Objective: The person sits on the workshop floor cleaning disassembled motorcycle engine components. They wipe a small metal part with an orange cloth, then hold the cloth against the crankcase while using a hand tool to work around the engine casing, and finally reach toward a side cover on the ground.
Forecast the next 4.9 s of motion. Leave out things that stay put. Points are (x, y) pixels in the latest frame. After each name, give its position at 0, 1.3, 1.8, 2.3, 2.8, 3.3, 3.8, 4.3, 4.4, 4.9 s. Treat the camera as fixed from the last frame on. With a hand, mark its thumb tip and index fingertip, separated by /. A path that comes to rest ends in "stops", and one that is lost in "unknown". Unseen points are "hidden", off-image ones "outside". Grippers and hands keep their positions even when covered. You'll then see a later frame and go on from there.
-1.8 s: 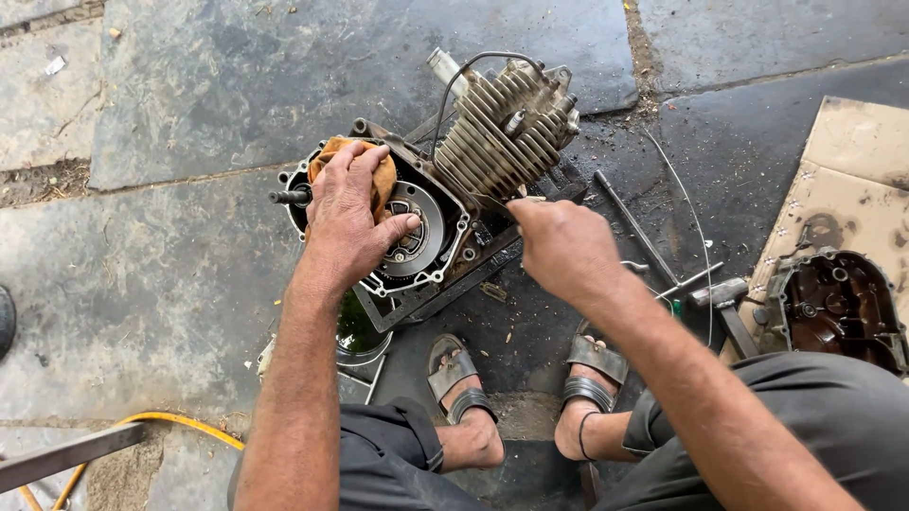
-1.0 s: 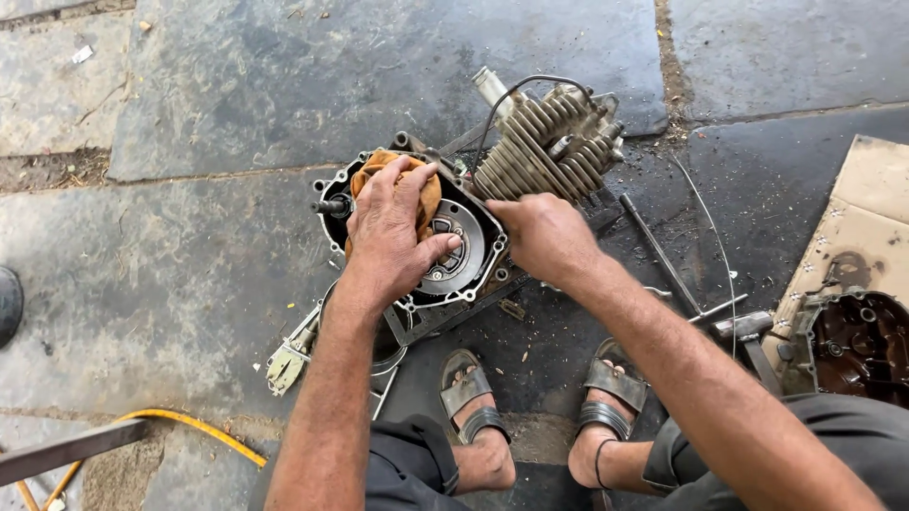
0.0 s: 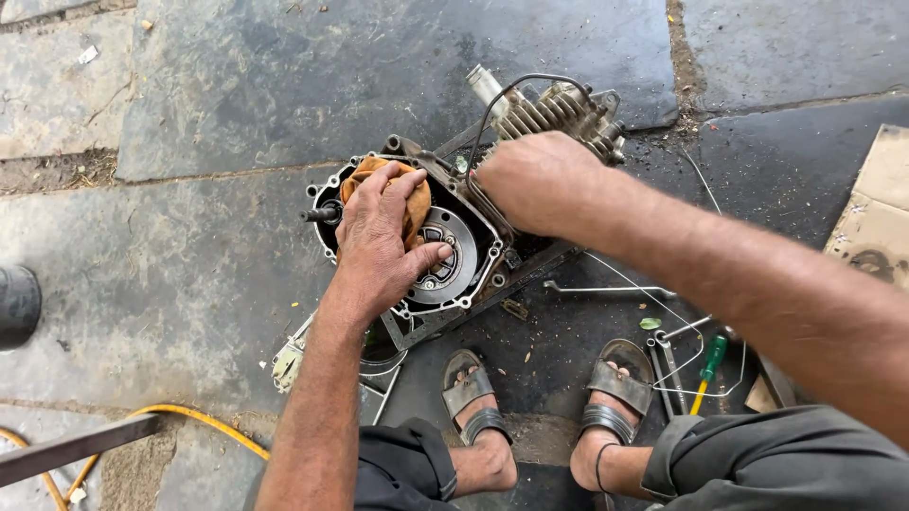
flat metal scraper blade: hidden hidden (588, 147) (589, 174) (591, 202) (587, 207) (583, 212) (578, 218) (576, 212) (512, 144)
right hand: (521, 210)/(530, 210) (512, 211)/(516, 211) (506, 192)/(515, 183) (492, 198)/(510, 196) (516, 238)/(521, 237) (512, 194)/(520, 195) (543, 248)/(542, 248) (605, 224)/(565, 171) (608, 222)/(562, 160) (496, 174)/(500, 183)

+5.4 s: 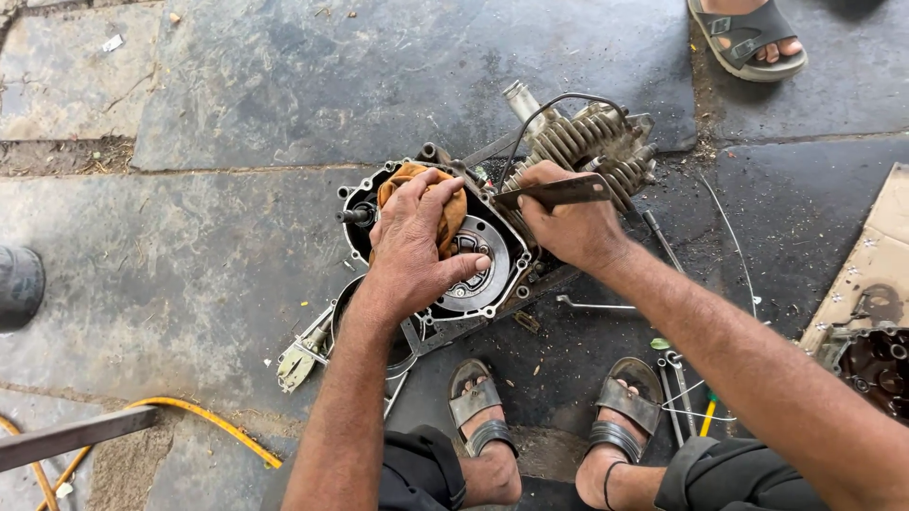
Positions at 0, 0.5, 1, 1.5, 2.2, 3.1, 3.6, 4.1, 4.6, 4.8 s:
flat metal scraper blade: (554, 193) (546, 97) (529, 102) (467, 189) (532, 158) (551, 222) (545, 241) (548, 208) (543, 218) (513, 211)
right hand: (526, 198)/(532, 202) (522, 141)/(507, 144) (510, 155)/(500, 159) (489, 181)/(481, 192) (525, 176)/(506, 173) (535, 223)/(516, 231) (536, 233)/(513, 224) (540, 219)/(535, 233) (529, 217)/(536, 236) (503, 218)/(507, 225)

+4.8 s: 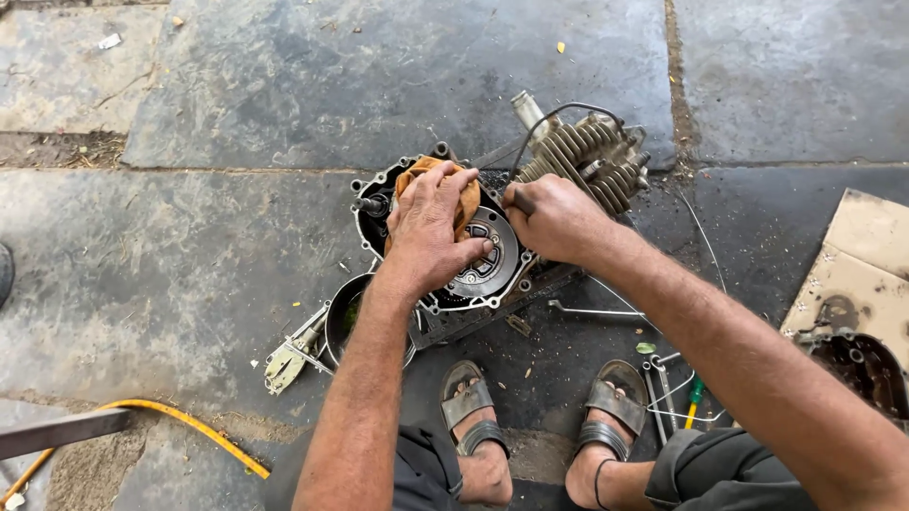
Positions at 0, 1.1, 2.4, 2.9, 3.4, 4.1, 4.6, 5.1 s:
orange cloth: (442, 192) (442, 191) (451, 212) (425, 205) (318, 177) (436, 161) stops
flat metal scraper blade: (523, 203) (587, 193) hidden (545, 399) (549, 389) (595, 334) outside (672, 264)
left hand: (491, 255)/(471, 172) (492, 252)/(471, 169) (450, 187)/(434, 168) (399, 179)/(399, 168) (275, 160)/(256, 132) (447, 212)/(433, 174) (452, 199)/(436, 177) (449, 197)/(438, 179)
right hand: (513, 208)/(515, 216) (550, 187)/(545, 190) (622, 341)/(635, 341) (590, 394)/(592, 398) (579, 388)/(584, 389) (620, 340)/(622, 340) outside (680, 292)/(695, 294)

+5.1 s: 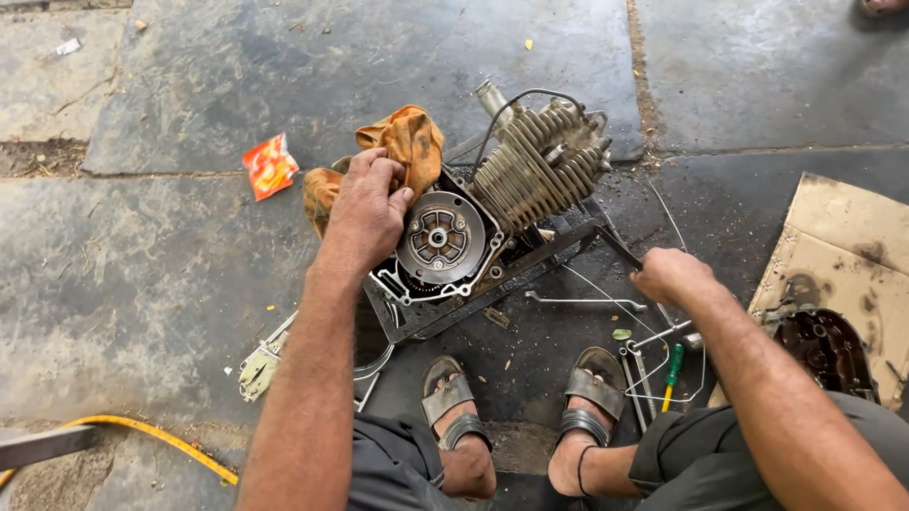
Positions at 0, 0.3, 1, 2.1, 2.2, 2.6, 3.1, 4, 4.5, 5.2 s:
orange cloth: (391, 156) (384, 157) (384, 162) (388, 156) (388, 154) (390, 152) (388, 150) (387, 150) (246, 136) (324, 198)
flat metal scraper blade: (625, 254) (569, 325) (523, 329) stops
left hand: (409, 189)/(398, 172) (406, 190)/(393, 161) (406, 194)/(395, 167) (406, 192)/(394, 165) (407, 192)/(394, 164) (406, 190)/(395, 164) (405, 189)/(394, 162) (402, 184)/(396, 163) (206, 139)/(214, 130) (343, 177)/(316, 175)
right hand: (634, 280)/(648, 282) (594, 337)/(595, 330) (565, 343)/(575, 327) (555, 360)/(549, 336) (555, 359)/(549, 336) (557, 358)/(547, 336) (554, 360)/(546, 334) (557, 357)/(550, 332) (556, 352)/(555, 328) (550, 353)/(551, 332)

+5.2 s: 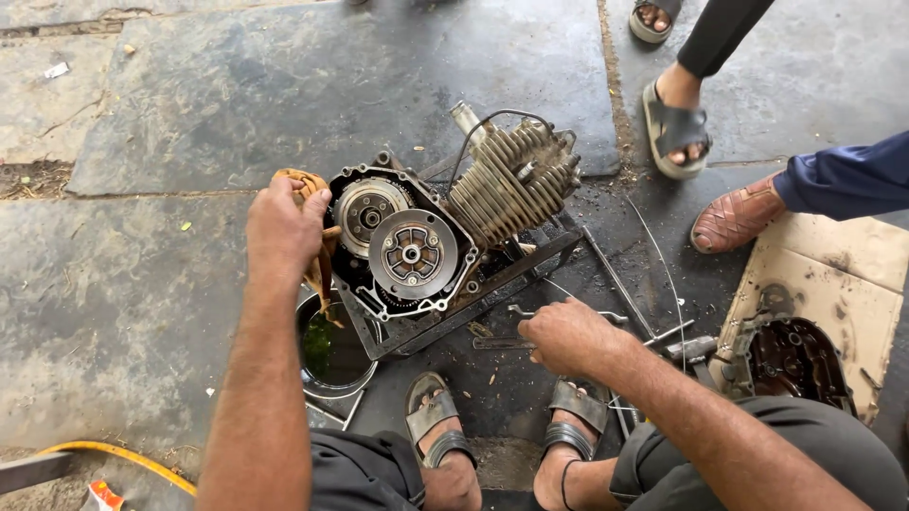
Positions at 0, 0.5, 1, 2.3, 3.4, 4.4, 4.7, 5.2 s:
orange cloth: (310, 213) (311, 199) (309, 189) (316, 188) (312, 186) stops
left hand: (327, 192)/(302, 191) (337, 194)/(307, 187) (343, 200)/(311, 188) stops
right hand: (535, 364)/(536, 342) (534, 365)/(535, 345) (531, 368)/(530, 345) (585, 385)/(531, 384) (517, 364)/(514, 325) (526, 375)/(529, 338) stops

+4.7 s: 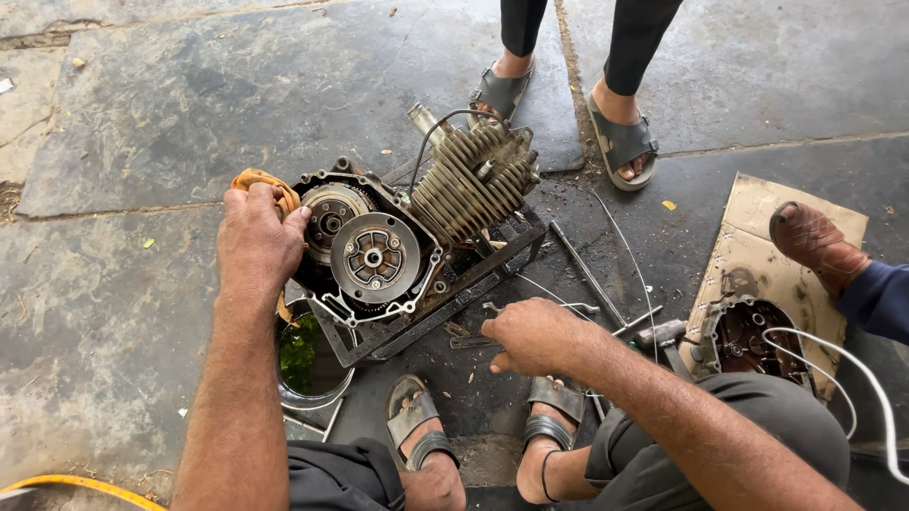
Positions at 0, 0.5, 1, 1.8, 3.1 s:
orange cloth: (271, 197) (268, 195) (269, 196) (271, 198) (233, 207)
left hand: (307, 211)/(275, 197) (305, 211)/(273, 195) (304, 211)/(273, 196) (306, 212)/(277, 199) (269, 220)/(234, 197)
right hand: (496, 375)/(501, 341) (495, 374)/(501, 338) (500, 374)/(501, 340) (500, 365)/(504, 332) (440, 346)/(446, 317)

